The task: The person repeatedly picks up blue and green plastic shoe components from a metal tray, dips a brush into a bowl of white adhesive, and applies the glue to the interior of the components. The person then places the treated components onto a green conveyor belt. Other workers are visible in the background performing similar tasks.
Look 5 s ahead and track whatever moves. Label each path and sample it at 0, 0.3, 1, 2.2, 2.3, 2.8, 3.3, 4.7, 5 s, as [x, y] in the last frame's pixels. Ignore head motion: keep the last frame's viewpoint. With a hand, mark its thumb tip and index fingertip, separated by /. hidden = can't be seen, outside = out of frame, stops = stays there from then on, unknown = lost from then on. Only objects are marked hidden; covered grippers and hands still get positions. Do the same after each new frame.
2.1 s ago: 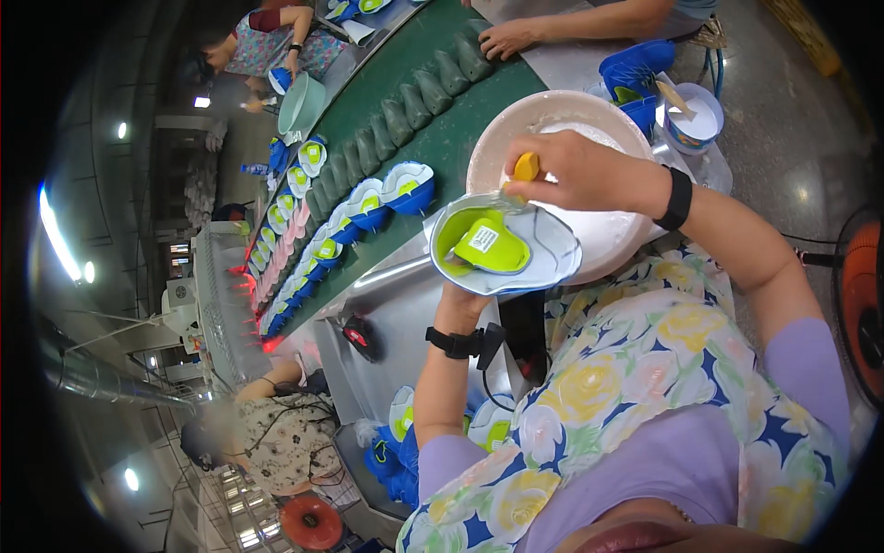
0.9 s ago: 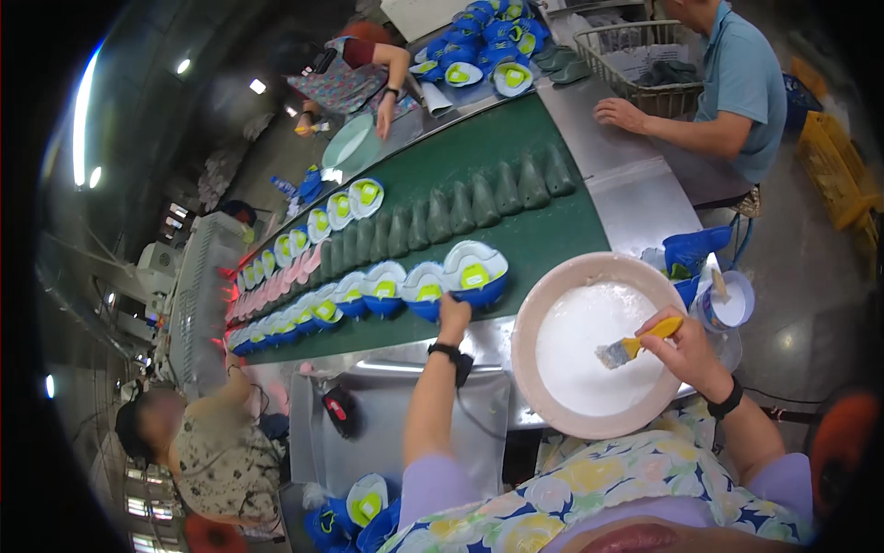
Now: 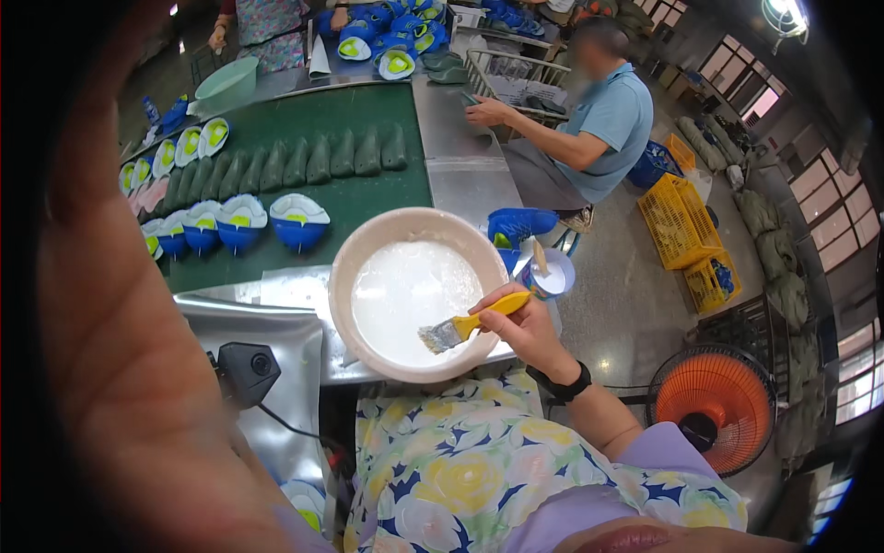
yellow-handled glue brush: [474, 321] [487, 331] [476, 310] [482, 310] [485, 302] [412, 308] [458, 265] [470, 259] [438, 265]
blue and green shoe upper: hidden hidden [286, 546] [252, 392] [243, 401] [262, 384] [320, 319] [367, 316] [381, 315]
right hand: [481, 315]/[480, 304] [496, 328]/[496, 314] [487, 303]/[486, 296] [489, 302]/[489, 294] [489, 296]/[491, 290] [407, 320]/[411, 308] [458, 272]/[460, 262] [467, 276]/[470, 256] [438, 281]/[443, 264]

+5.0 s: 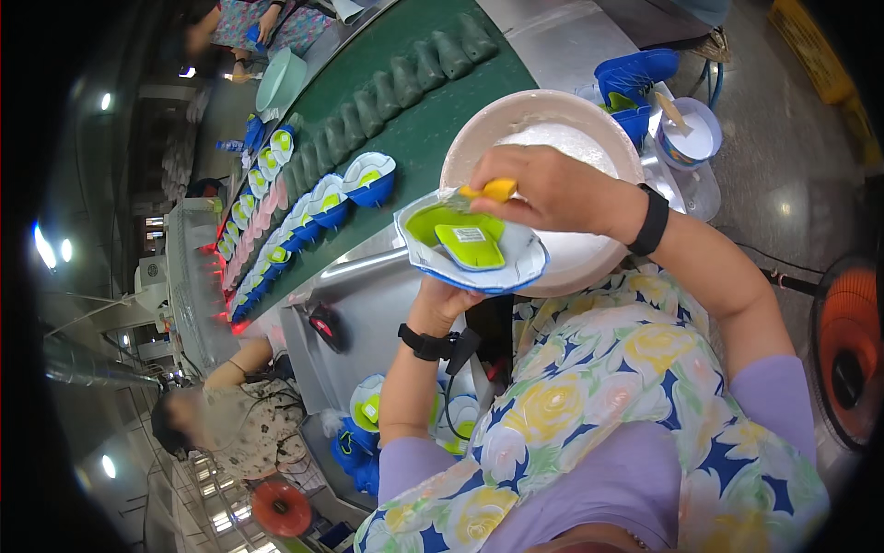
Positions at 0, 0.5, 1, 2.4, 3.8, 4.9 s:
yellow-handled glue brush: [478, 194] [495, 161] [469, 172] [531, 199] [500, 136] [507, 186]
blue and green shoe upper: [470, 243] [471, 240] [471, 224] [382, 157] stops
blue and green shoe upper: hidden hidden hidden [425, 381] [462, 219] [472, 234]
left hand: [440, 229]/[484, 225] [427, 223]/[447, 198] [424, 210]/[445, 186] [443, 378]/[428, 341] [408, 211]/[419, 188] [447, 220]/[484, 210]
right hand: [483, 212]/[486, 189] [500, 176]/[500, 158] [483, 189]/[481, 171] [527, 193]/[534, 184] [497, 146]/[503, 125] [514, 208]/[511, 179]

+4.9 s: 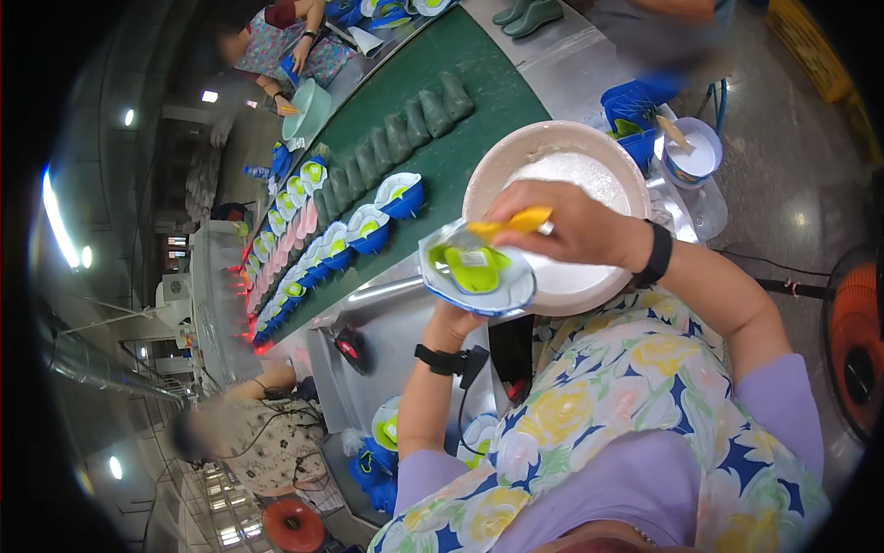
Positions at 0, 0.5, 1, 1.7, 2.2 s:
yellow-handled glue brush: [497, 228] [535, 207] [541, 200] [598, 181] [555, 219]
blue and green shoe upper: [477, 270] [485, 271] [454, 237] [412, 185] [412, 185]
blue and green shoe upper: [387, 422] [387, 422] [387, 422] [387, 422] [403, 380]
left hand: [455, 257]/[488, 246] [446, 257]/[469, 239] [431, 240]/[433, 223] [390, 270]/[368, 265] [403, 388]/[390, 393]
right hand: [504, 246]/[501, 221] [524, 208]/[528, 192] [548, 211]/[546, 193] [607, 166]/[604, 163] [558, 210]/[559, 203]

